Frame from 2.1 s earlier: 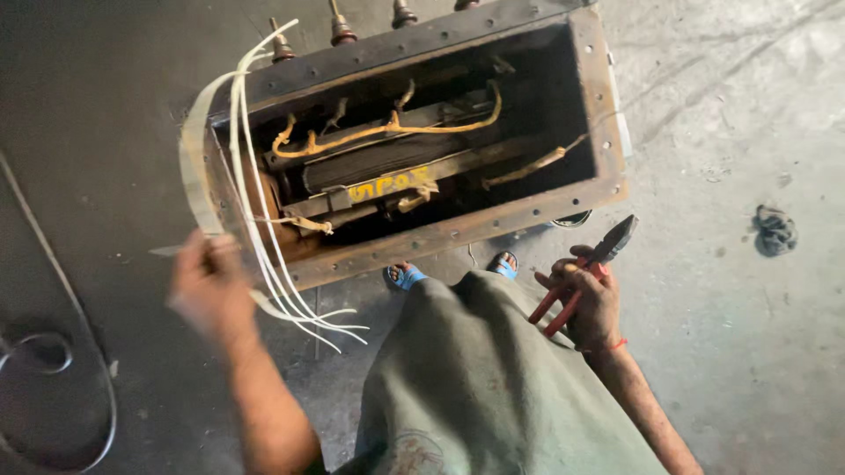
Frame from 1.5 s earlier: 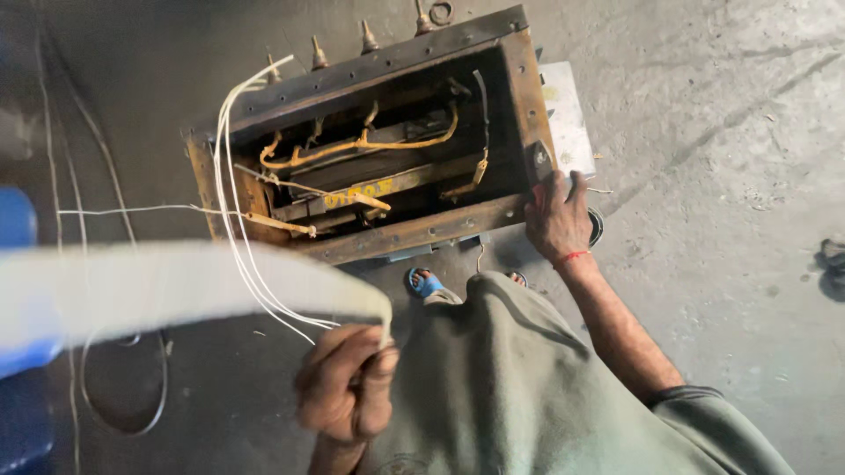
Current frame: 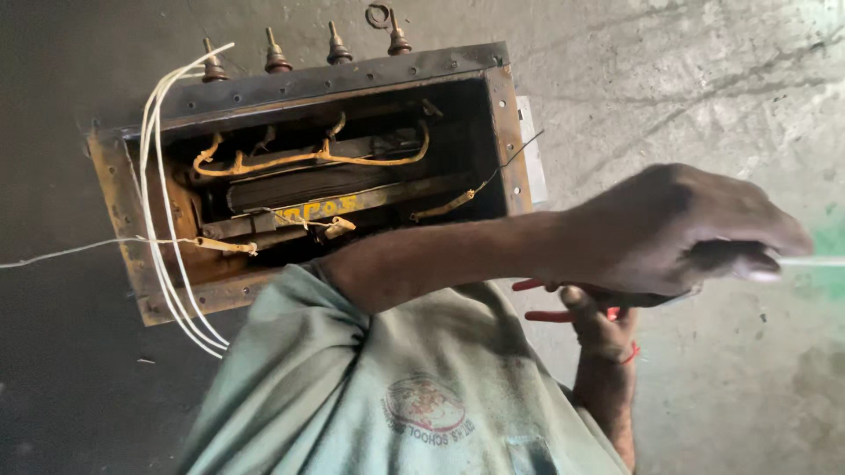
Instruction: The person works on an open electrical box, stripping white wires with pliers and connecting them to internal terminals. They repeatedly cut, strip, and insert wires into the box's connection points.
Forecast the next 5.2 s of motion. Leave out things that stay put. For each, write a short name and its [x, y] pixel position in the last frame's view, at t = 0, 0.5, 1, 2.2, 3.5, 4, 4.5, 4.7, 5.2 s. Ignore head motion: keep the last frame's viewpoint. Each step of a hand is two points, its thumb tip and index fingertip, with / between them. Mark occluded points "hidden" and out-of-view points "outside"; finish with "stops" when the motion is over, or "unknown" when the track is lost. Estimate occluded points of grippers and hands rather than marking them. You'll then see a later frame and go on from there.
red-handled pliers: [601, 302] [695, 304] [660, 289] [658, 312] [634, 195] [620, 194] [645, 205] [635, 229] [584, 293]
white insulating sleeve: [792, 261] [722, 191] [691, 236] [647, 268] [623, 161] [612, 159] [613, 169] [597, 190] [589, 242]
thin lead wire with wrapped base: [486, 182] [486, 182] [503, 194] [502, 193] [510, 188] [513, 189] [488, 195] [479, 150] [479, 150]
left hand: [762, 273]/[796, 255] [486, 244]/[498, 222] [464, 226]/[475, 210] [485, 221]/[477, 200] [481, 211]/[469, 204] [478, 206]/[472, 205] [474, 215]/[473, 193] [461, 260]/[456, 203] [539, 272]/[540, 265]
right hand: [577, 298]/[587, 269] [702, 308]/[715, 277] [613, 256]/[619, 235] [657, 309]/[653, 281] [599, 149]/[612, 142] [583, 149]/[584, 176] [602, 162]/[604, 163] [592, 204]/[610, 195] [550, 278]/[575, 247]

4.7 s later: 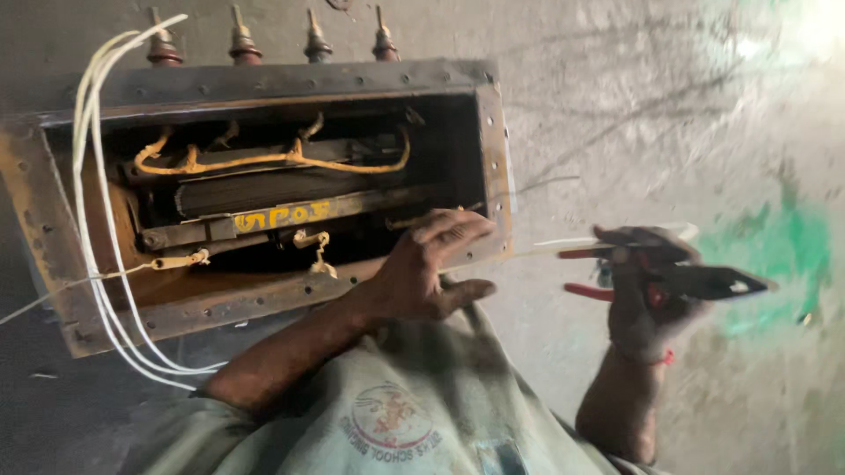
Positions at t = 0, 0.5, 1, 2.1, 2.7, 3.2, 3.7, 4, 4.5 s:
red-handled pliers: [663, 278] [590, 320] [518, 326] [544, 339] [528, 365] [495, 361] [528, 327] [520, 281] [507, 98]
white insulating sleeve: [627, 239] [578, 271] [539, 255] [553, 292] [600, 336] [612, 375] [636, 308] [555, 216] [487, 323]
white insulating sleeve offcut: hidden hidden hidden hidden hidden hidden [487, 394] [433, 401] [448, 391]
left hand: [483, 292]/[480, 233] [535, 298]/[532, 290] [525, 264]/[524, 264] [519, 322]/[506, 290] [542, 391]/[577, 383] [509, 375]/[537, 368] [516, 333]/[555, 282] [492, 324]/[507, 285] [477, 365]/[464, 346]
right hand: [621, 250]/[641, 246] [544, 304]/[564, 274] [499, 359]/[503, 322] [523, 373]/[523, 337] [512, 376]/[516, 330] [485, 374]/[471, 341] [507, 344]/[520, 303] [489, 310]/[488, 281] [494, 133]/[512, 94]

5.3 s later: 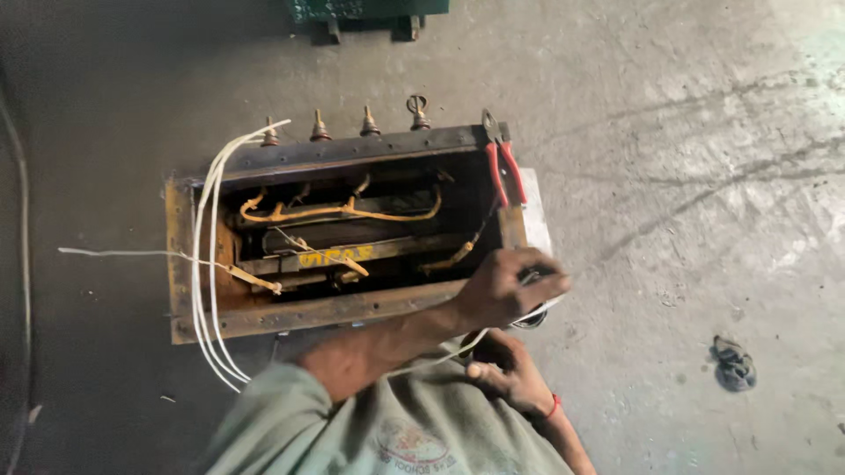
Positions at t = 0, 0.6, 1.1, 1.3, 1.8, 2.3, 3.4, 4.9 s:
white insulating sleeve: [535, 311] [582, 337] [581, 342] [618, 366] [579, 333] [477, 276] [688, 293] [618, 231]
white insulating sleeve offcut: [442, 359] [535, 312] [502, 352] [488, 332] [452, 281] [415, 228] [408, 208] hidden
left hand: [567, 284]/[561, 280] [515, 338]/[519, 322] [533, 366]/[535, 335] [519, 341]/[523, 325] [482, 303]/[489, 294] [414, 215]/[426, 207] [423, 176]/[439, 140] [509, 226]/[512, 205]
right hand: [475, 364]/[471, 342] [628, 347]/[600, 332] [620, 355]/[600, 335] [647, 373]/[626, 350] [668, 361]/[658, 356] [534, 349]/[527, 347] [574, 305]/[568, 295] [553, 228]/[572, 216]

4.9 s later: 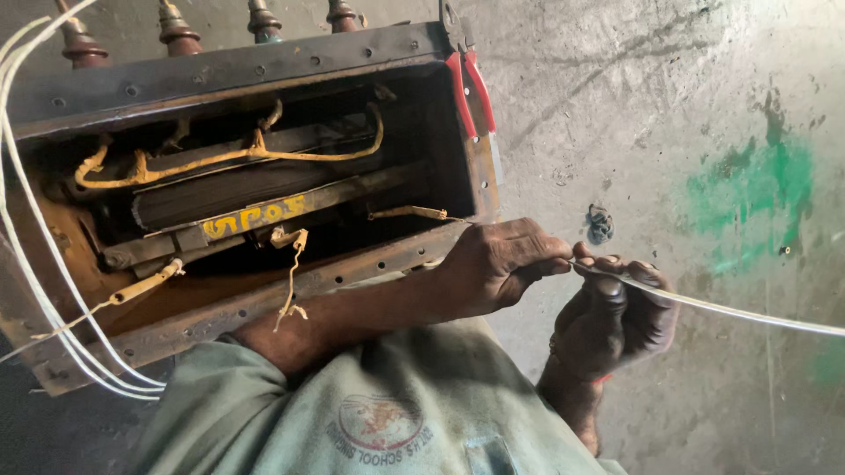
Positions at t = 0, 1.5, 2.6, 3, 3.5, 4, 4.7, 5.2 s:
white insulating sleeve: [713, 307] [656, 242] [640, 225] [637, 234] [623, 239] [631, 232] [616, 217] [615, 218]
thin lead wire with wrapped base: [469, 222] [491, 213] [488, 219] [487, 214] [491, 215] [492, 215] [486, 209] [483, 215]
left hand: [564, 271]/[573, 249] [475, 219]/[475, 206] [480, 226]/[475, 215] [474, 219]/[478, 212] [466, 219]/[478, 213] [472, 223]/[480, 216] [475, 222]/[479, 209] [468, 224]/[478, 211]
right hand: [615, 277]/[639, 268] [525, 222]/[534, 212] [523, 218]/[528, 212] [519, 222]/[524, 215] [513, 223]/[517, 211] [492, 211]/[502, 210] [482, 210]/[489, 199] [477, 207]/[494, 210]

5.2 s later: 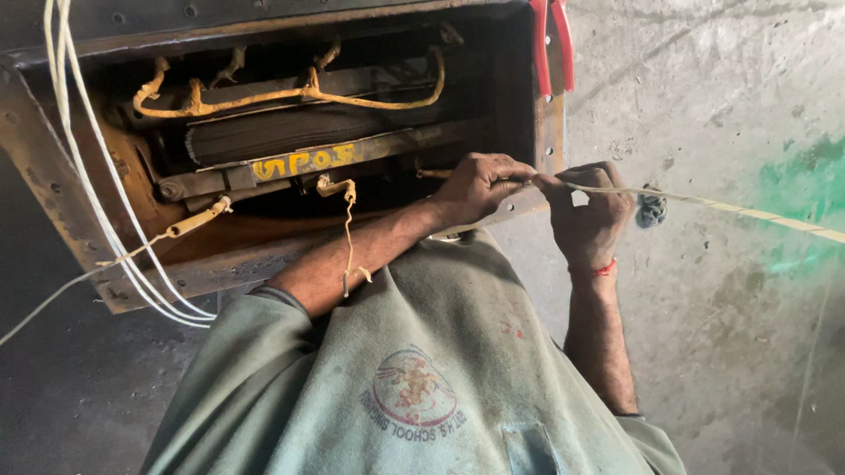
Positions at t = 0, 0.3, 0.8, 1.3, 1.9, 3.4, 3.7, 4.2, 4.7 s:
white insulating sleeve: [706, 205] [701, 230] [692, 216] [677, 224] [661, 211] [613, 195] [608, 187] [631, 193] [595, 207]
white insulating sleeve offcut: [446, 237] [445, 236] [442, 238] [439, 238] hidden hidden [436, 191] [440, 185] [446, 189]
left hand: [524, 189]/[538, 177] [516, 184]/[535, 168] [505, 193]/[531, 155] [507, 190]/[512, 180] [503, 186]/[511, 176] [510, 193]/[517, 167] [539, 194]/[533, 178] [540, 187]/[536, 176] [549, 200]/[543, 184]
right hand: [541, 172]/[560, 178] [548, 182]/[554, 176] [549, 189]/[554, 181] [546, 181]/[565, 180] [546, 185]/[553, 181] [562, 194]/[574, 178] [561, 185]/[563, 186] [569, 188]/[570, 183] [557, 192]/[562, 190]

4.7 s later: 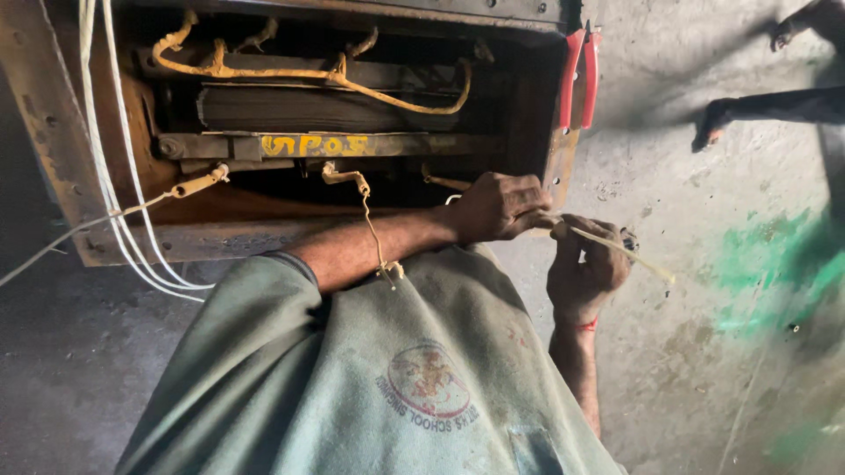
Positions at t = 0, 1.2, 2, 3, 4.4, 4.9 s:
white insulating sleeve: [594, 239] [604, 233] [589, 228] [592, 227] [574, 221] [689, 228]
white insulating sleeve offcut: [453, 199] [447, 195] [441, 196] [438, 198] [465, 284] [545, 314]
thin lead wire with wrapped base: [541, 216] [538, 216] [533, 213] [536, 210] [525, 204] [666, 238]
left hand: [551, 226]/[547, 209] [522, 211]/[537, 202] [528, 216]/[528, 206] [527, 222]/[530, 202] [531, 214]/[533, 195] [564, 268]/[585, 241]
right hand: [562, 219]/[567, 218] [565, 210]/[565, 212] [560, 210]/[567, 212] [579, 218]/[582, 219] [607, 221]/[591, 201] [526, 330]/[522, 296]

